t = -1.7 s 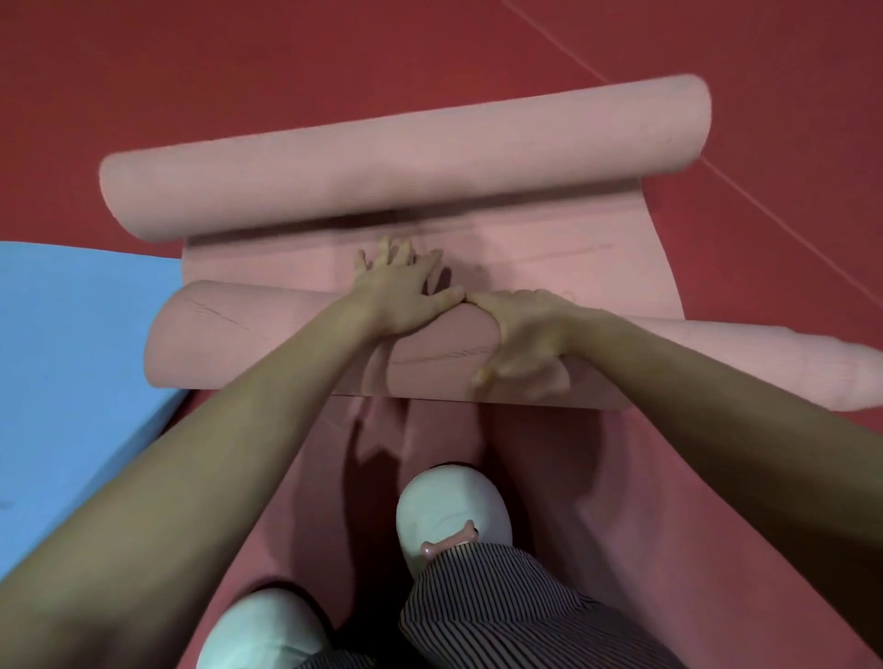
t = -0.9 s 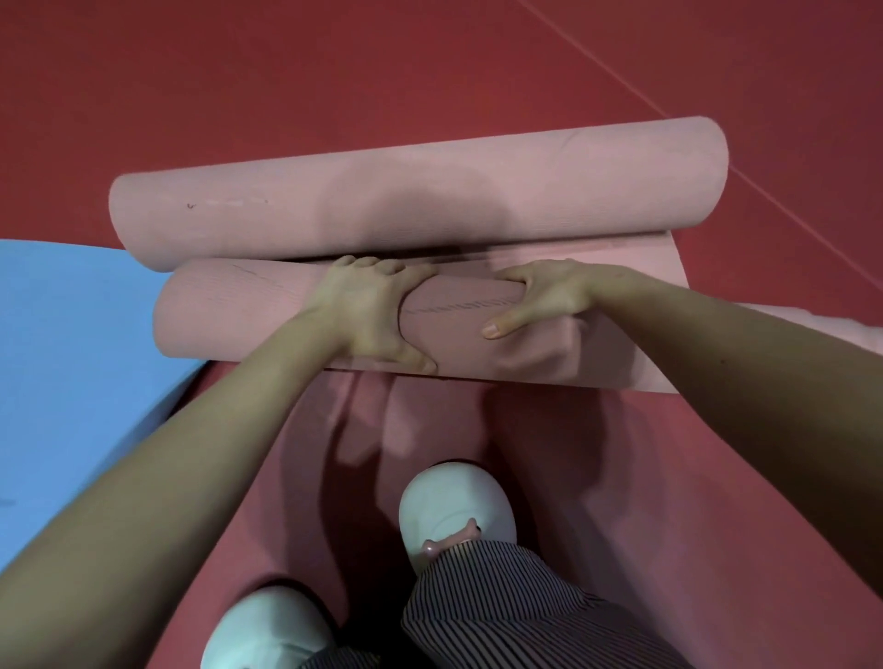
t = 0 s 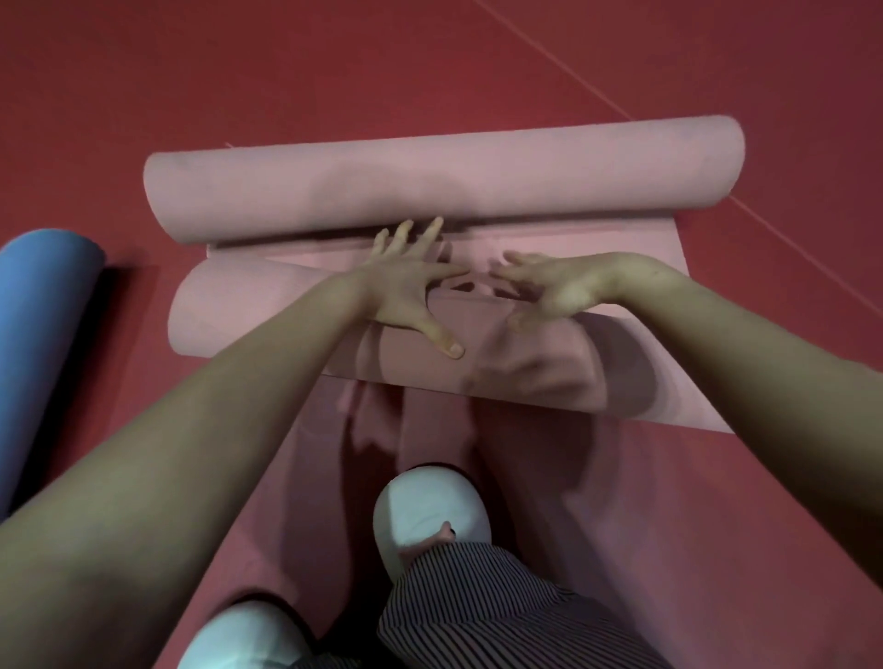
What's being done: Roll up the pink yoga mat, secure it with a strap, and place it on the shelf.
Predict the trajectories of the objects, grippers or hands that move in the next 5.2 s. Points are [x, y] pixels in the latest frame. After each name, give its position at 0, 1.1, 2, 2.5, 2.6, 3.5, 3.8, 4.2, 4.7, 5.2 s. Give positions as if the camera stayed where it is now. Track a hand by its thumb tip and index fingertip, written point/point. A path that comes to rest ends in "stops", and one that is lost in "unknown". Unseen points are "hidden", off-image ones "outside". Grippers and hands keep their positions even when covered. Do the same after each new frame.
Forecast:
pink yoga mat: [476, 306] [458, 347] [444, 336] [433, 319] [431, 318] [433, 362] [431, 361] [429, 348] [424, 348] [417, 331]
left hand: [459, 360]/[466, 264] [454, 418]/[446, 324] [449, 383]/[432, 294] [437, 390]/[416, 285] [434, 389]/[422, 285] [429, 393]/[417, 356] [430, 385]/[415, 344] [428, 367]/[393, 291] [427, 374]/[403, 307] [397, 342]/[377, 292]
right hand: [504, 327]/[488, 260] [484, 391]/[462, 348] [447, 404]/[422, 312] [442, 360]/[442, 277] [443, 353]/[447, 286] [437, 355]/[436, 337] [425, 430]/[436, 352] [415, 410]/[427, 341] [417, 417]/[431, 347] [404, 343]/[416, 247]

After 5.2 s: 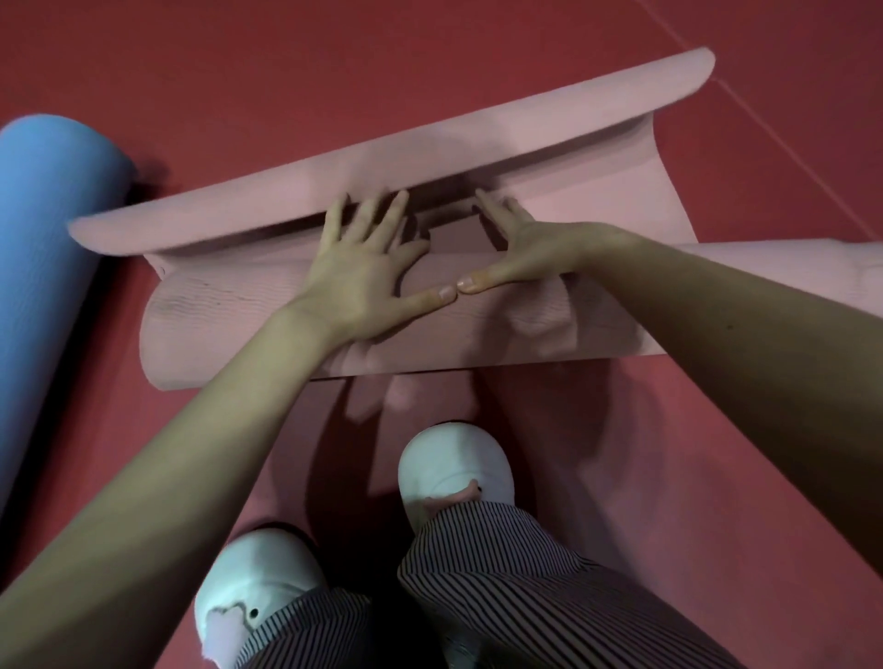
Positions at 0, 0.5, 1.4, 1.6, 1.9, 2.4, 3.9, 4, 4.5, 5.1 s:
pink yoga mat: [466, 283] [460, 280] [453, 296] [456, 290] [455, 280] [454, 258] [466, 227] [467, 228] [470, 232] [484, 262]
left hand: [451, 289]/[427, 238] [443, 361]/[432, 245] [436, 306]/[436, 255] [440, 296]/[429, 233] [431, 242]/[413, 227] [452, 310]/[427, 210] [450, 230]/[410, 155] [450, 230]/[408, 158] [449, 230]/[425, 143] [448, 283]/[435, 236]
right hand: [454, 293]/[472, 195] [452, 294]/[481, 209] [432, 279]/[465, 217] [464, 346]/[468, 197] [460, 304]/[466, 218] [451, 231]/[459, 172] [443, 255]/[481, 89] [442, 257]/[483, 111] [438, 253]/[474, 157] [494, 231]/[514, 306]

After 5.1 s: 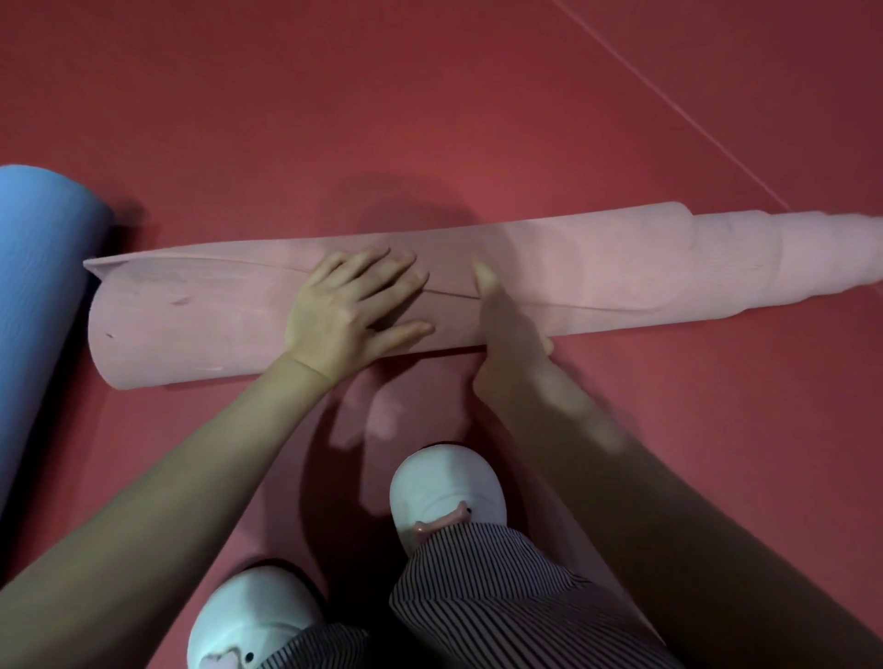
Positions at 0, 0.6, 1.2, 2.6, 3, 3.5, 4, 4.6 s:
pink yoga mat: [462, 287] [488, 310] [479, 319] hidden hidden hidden hidden hidden
left hand: [429, 309]/[414, 264] [517, 233]/[475, 230] [566, 273]/[510, 260] unknown
right hand: [470, 258]/[495, 327] [531, 270]/[528, 339] [546, 293]/[528, 321] unknown

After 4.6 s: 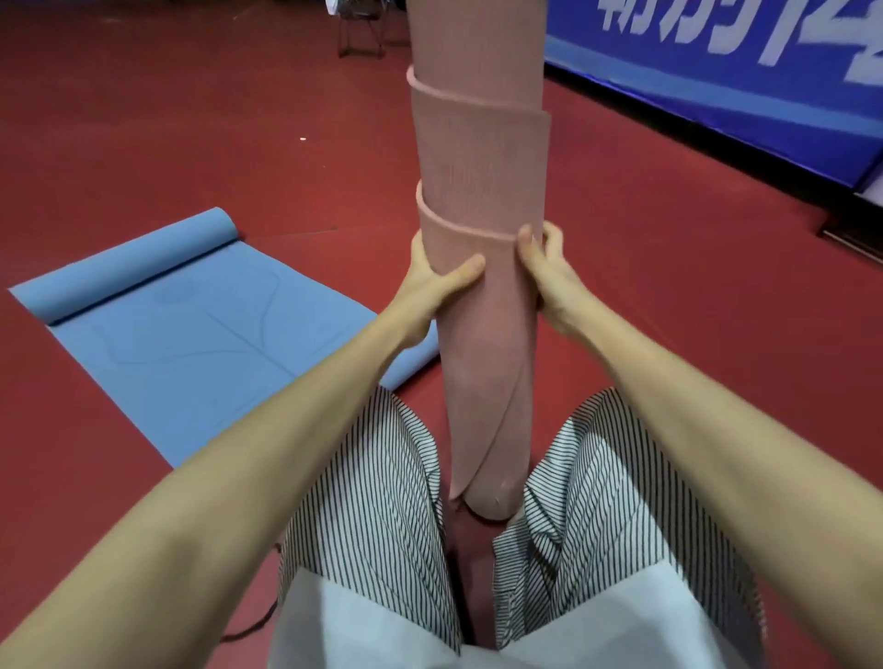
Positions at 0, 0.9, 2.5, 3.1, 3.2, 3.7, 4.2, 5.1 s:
pink yoga mat: [486, 248] [492, 261] hidden hidden hidden [497, 307] [516, 321] [519, 347]
left hand: [488, 265]/[451, 235] [446, 177]/[490, 206] unknown
right hand: [515, 230]/[520, 222] [587, 152]/[523, 222] unknown

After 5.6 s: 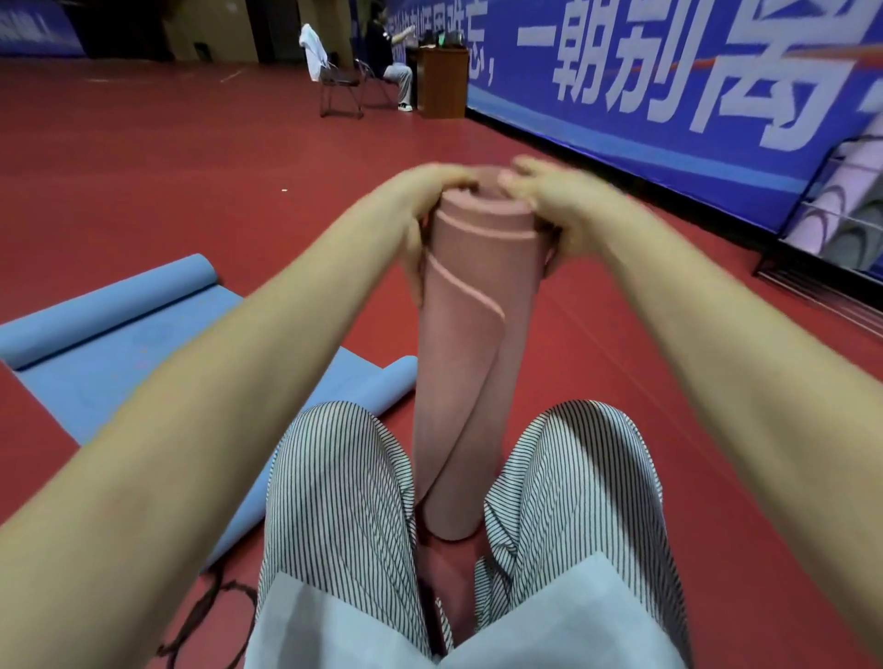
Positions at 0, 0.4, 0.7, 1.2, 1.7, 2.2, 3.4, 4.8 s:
pink yoga mat: [472, 352] [458, 382] [466, 390] [462, 393] [460, 391] [457, 393] [458, 390] [471, 407]
left hand: [490, 195]/[484, 229] [458, 244]/[462, 266] [480, 238]/[486, 261] [417, 254]/[434, 290] [406, 276]/[420, 296] [387, 268]/[407, 281] [406, 265]/[404, 284] [485, 266]/[454, 278]
right hand: [492, 181]/[515, 162] [452, 241]/[491, 219] [472, 219]/[503, 219] [466, 236]/[475, 252] [439, 243]/[460, 247] [426, 259]/[450, 240] [428, 265]/[424, 238] [473, 269]/[485, 277]

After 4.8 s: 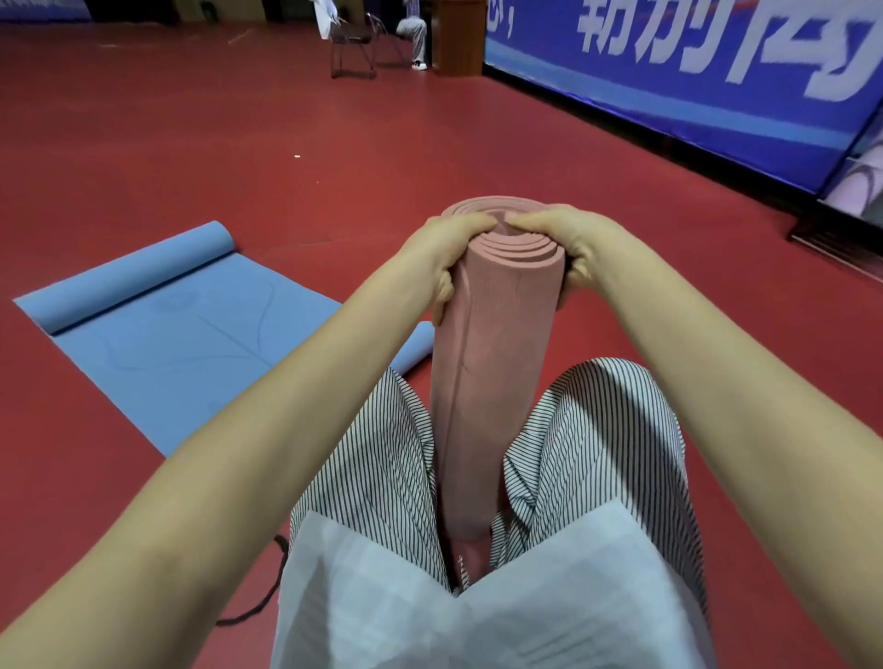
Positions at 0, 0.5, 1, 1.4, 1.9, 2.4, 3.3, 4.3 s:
pink yoga mat: [487, 366] [490, 374] [489, 366] [496, 376] [502, 376] [502, 376] hidden hidden
black loop strap: [255, 582] [255, 582] [255, 582] [255, 582] [255, 582] [255, 582] [237, 577] [226, 541]
left hand: [504, 216]/[472, 231] [494, 232]/[480, 248] [492, 226]/[463, 237] [508, 227]/[470, 252] [391, 218]/[408, 250] [196, 431]/[214, 441] [272, 598]/[269, 597] [190, 531]/[198, 529]
right hand: [492, 220]/[503, 231] [493, 219]/[531, 225] [490, 227]/[525, 198] [493, 233]/[529, 223] [365, 195]/[375, 228] [167, 421]/[196, 456] [211, 549]/[229, 545] [191, 536]/[218, 527]

